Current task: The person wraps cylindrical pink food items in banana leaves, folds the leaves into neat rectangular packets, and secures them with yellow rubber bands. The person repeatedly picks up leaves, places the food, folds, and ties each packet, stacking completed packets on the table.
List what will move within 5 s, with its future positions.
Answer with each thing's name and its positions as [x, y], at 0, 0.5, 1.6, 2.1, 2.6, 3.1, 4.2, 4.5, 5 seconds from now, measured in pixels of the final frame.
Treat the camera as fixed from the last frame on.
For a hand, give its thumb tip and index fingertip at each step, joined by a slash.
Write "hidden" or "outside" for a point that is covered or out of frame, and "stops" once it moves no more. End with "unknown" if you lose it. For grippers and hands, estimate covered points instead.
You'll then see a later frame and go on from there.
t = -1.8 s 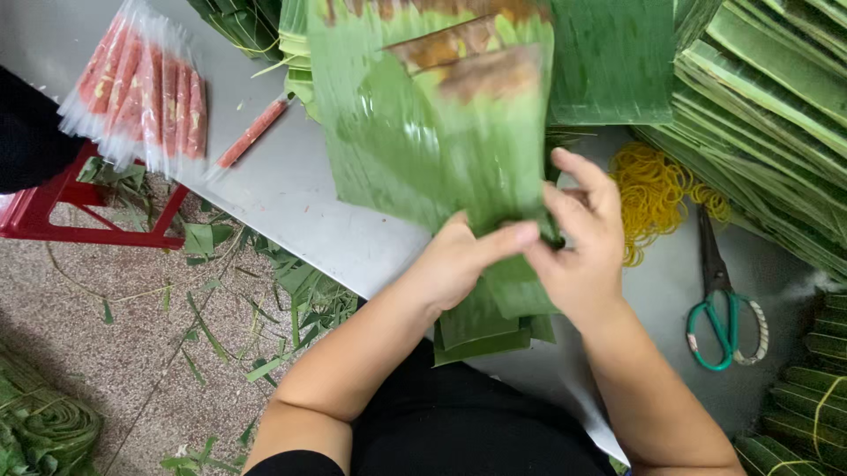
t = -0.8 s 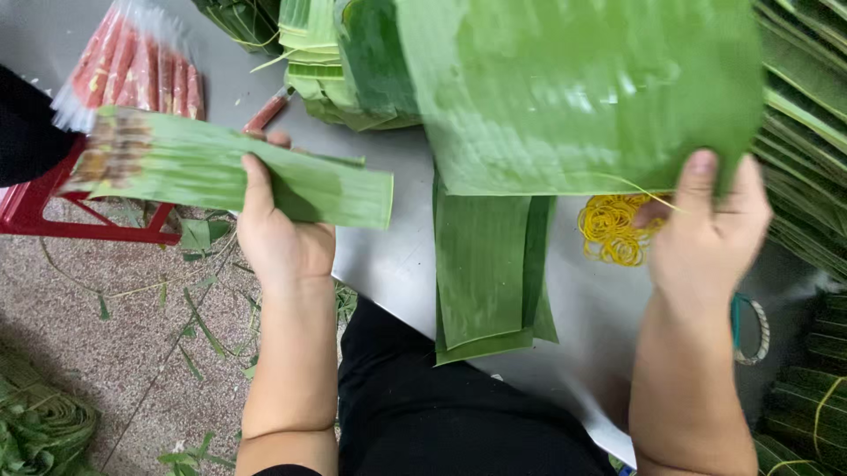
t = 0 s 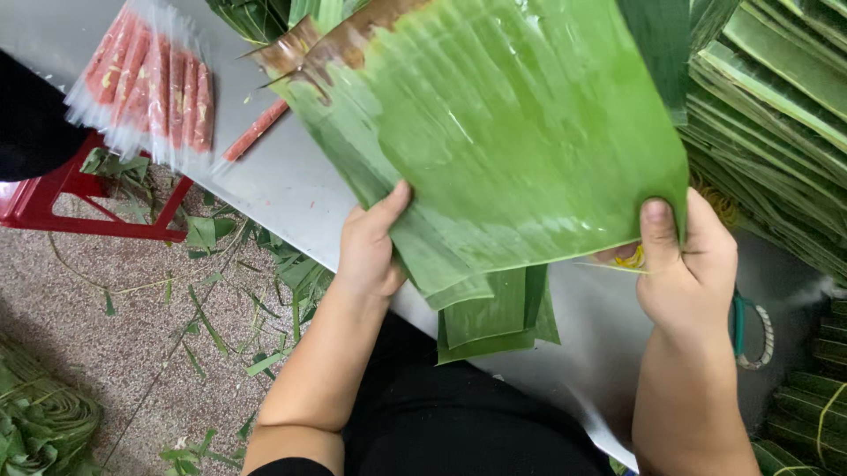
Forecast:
narrow folded banana leaf with brown tip: [364, 178] [239, 198] [480, 290] [516, 313] [481, 238] [481, 234] [489, 233] stops
broad light green banana leaf with brown edge: [510, 126] [510, 96] [606, 41] stops
pink meat stick in plastic: [257, 130] [257, 130] [257, 130] [257, 130] [257, 130] [269, 118] [518, 258] [517, 264] [542, 253]
left hand: [395, 184]/[416, 167] [228, 182]/[257, 180] [485, 244]/[504, 240] [509, 323]/[494, 312] [386, 213]/[362, 161] [244, 131]/[227, 108] [441, 251]/[466, 252] [455, 265]/[443, 274] [482, 302]/[483, 266]
right hand: [653, 205]/[629, 187] [597, 176]/[581, 171] [516, 334]/[496, 289] [539, 287]/[548, 266] [491, 292]/[465, 274] [484, 295]/[464, 276] [519, 283]/[519, 285] [526, 275]/[539, 295] [510, 304]/[514, 268]

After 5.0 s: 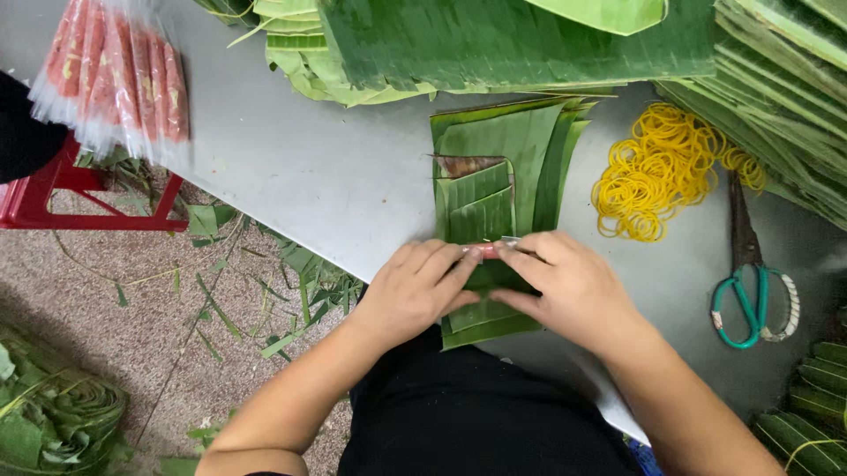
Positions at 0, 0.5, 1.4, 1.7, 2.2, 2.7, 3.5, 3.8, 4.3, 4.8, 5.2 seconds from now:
narrow folded banana leaf with brown tip: [476, 212] [473, 206] [477, 233] [474, 235] [478, 230] [479, 219] hidden hidden hidden hidden hidden
green banana leaf wrapper: [495, 212] [495, 212] [494, 217] [491, 195] [492, 181] [491, 178] [474, 158] [473, 204] [468, 216] [512, 263] [500, 289]
left hand: [471, 289]/[470, 252] [466, 262]/[464, 237] [437, 316]/[461, 297] [453, 308]/[471, 292] [470, 243]/[467, 187] [470, 238]/[463, 218] [467, 195]/[467, 148] [479, 227]/[460, 180] [486, 238]/[472, 193] [494, 319]/[502, 200] [489, 289]/[504, 226]
right hand: [501, 289]/[502, 252] [499, 259]/[498, 236] [503, 268]/[486, 239] [495, 324]/[489, 253] [499, 277]/[496, 243] [497, 240]/[494, 219] [486, 196]/[486, 149] [503, 219]/[518, 144] [484, 282]/[471, 228] [513, 301]/[513, 212] [484, 303]/[478, 254]

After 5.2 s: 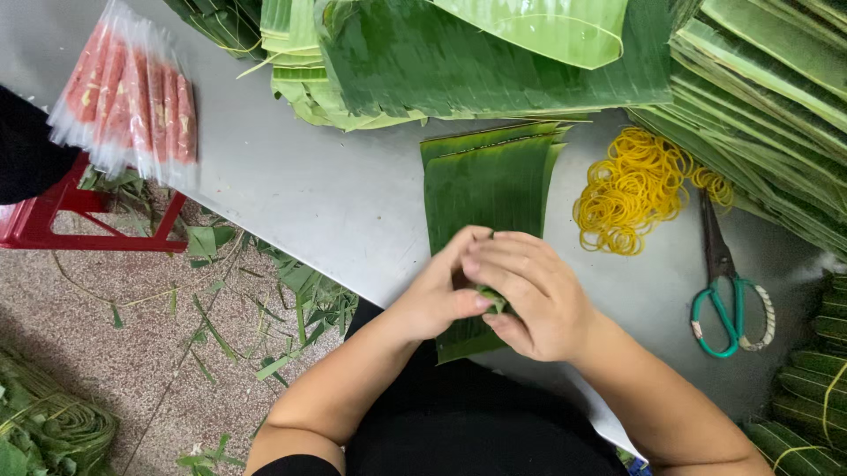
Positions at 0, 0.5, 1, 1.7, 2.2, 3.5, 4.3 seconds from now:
green banana leaf wrapper: [492, 296] [497, 300] [500, 277] [495, 284] [499, 274] [468, 254] [467, 304]
yellow rubber band: hidden hidden hidden hidden [555, 244] [465, 268] [512, 268]
left hand: [483, 299]/[497, 241] [489, 295]/[514, 275] [487, 327]/[513, 245] [502, 336]/[489, 232] [499, 340]/[499, 224] [464, 313]/[468, 202] [496, 327]/[441, 264]
right hand: [478, 312]/[472, 265] [471, 311]/[477, 273] [518, 261]/[501, 254] [639, 184]/[649, 170] [578, 241]/[579, 232] [492, 329]/[496, 331] [504, 286]/[489, 223]

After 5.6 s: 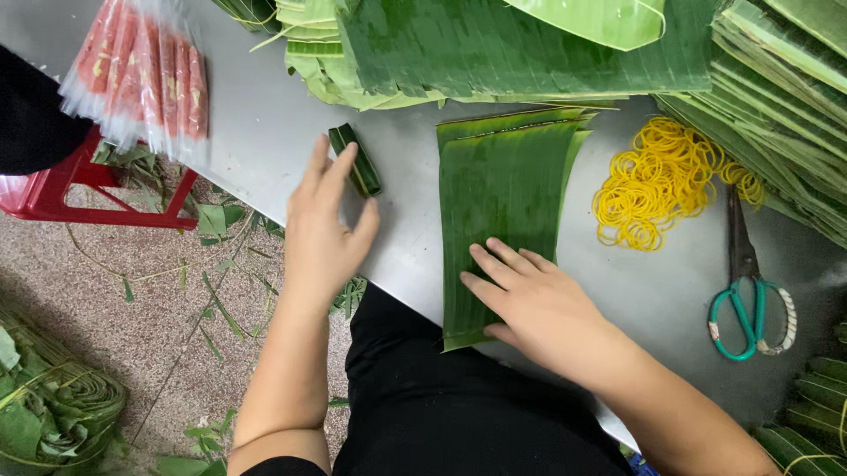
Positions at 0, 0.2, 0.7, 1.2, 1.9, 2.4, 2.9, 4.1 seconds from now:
broad light green banana leaf with brown edge: [596, 16] [596, 16] [596, 16] [596, 16] [413, 152] [433, 144] [463, 116] [391, 182]
green banana leaf wrapper: [500, 227] [499, 232] [451, 241] [508, 247] [500, 313] stops
left hand: [373, 203]/[348, 148] [416, 234]/[414, 258] [427, 245]/[457, 194] [486, 247]/[451, 172] [408, 262]/[438, 219] [431, 208]/[444, 185] [364, 184]/[388, 175] [423, 219]/[409, 187]
right hand: [492, 332]/[467, 278] [528, 296]/[528, 281] [543, 358]/[546, 331] [649, 66]/[705, 3] [595, 223]/[595, 193] [557, 223]/[552, 215] [610, 205]/[600, 206] [525, 261]/[528, 216]

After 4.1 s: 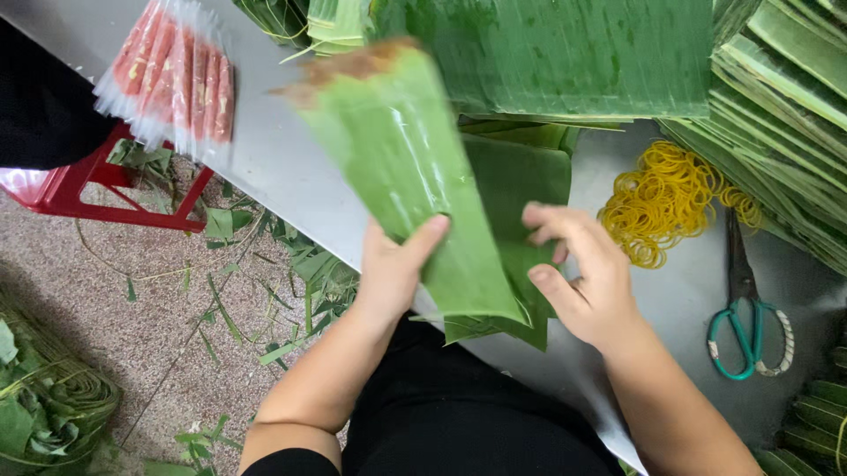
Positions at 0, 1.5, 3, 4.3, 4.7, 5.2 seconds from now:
broad light green banana leaf with brown edge: [410, 185] [377, 187] [485, 316] [496, 236] stops
bunch of plastic-wrapped pink meat sticks: [172, 77] [172, 77] [172, 77] [225, 115] [309, 173] [313, 167]
left hand: [435, 224]/[422, 192] [403, 220]/[397, 203] [488, 305]/[495, 289] [200, 57]/[187, 68] [305, 123]/[267, 99] [410, 236]/[400, 203]
right hand: [535, 267]/[538, 224] [532, 251]/[512, 240] [501, 297]/[508, 274] [491, 302]/[469, 281] [492, 301]/[471, 279] [483, 311]/[489, 248]

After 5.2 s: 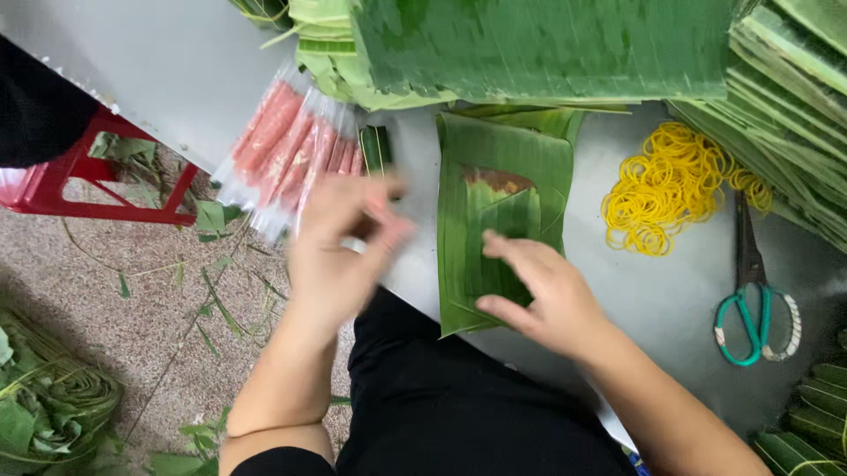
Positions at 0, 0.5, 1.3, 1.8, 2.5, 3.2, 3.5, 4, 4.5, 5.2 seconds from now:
green banana leaf wrapper: [503, 218] [503, 218] [503, 218] [503, 218] [508, 216] [509, 188] [505, 175] [503, 161] [490, 204] [494, 247]
pink meat stick in plastic: [381, 212] [504, 261] hidden hidden hidden hidden hidden hidden hidden hidden
left hand: [406, 232]/[395, 198] [464, 261]/[456, 263] [502, 266]/[504, 244] [498, 253]/[492, 234] [481, 298]/[499, 278] [493, 267]/[496, 241] [494, 227]/[489, 210] [492, 206]/[491, 164] [500, 228]/[484, 164] [504, 292]/[512, 210]
right hand: [483, 307]/[489, 242] [547, 263]/[551, 273] [525, 269]/[517, 244] [529, 261]/[516, 237] [527, 297]/[517, 262] [514, 270]/[513, 239] [513, 242]/[513, 222] [521, 206]/[515, 180] [534, 227]/[538, 164] [543, 234]/[548, 226]

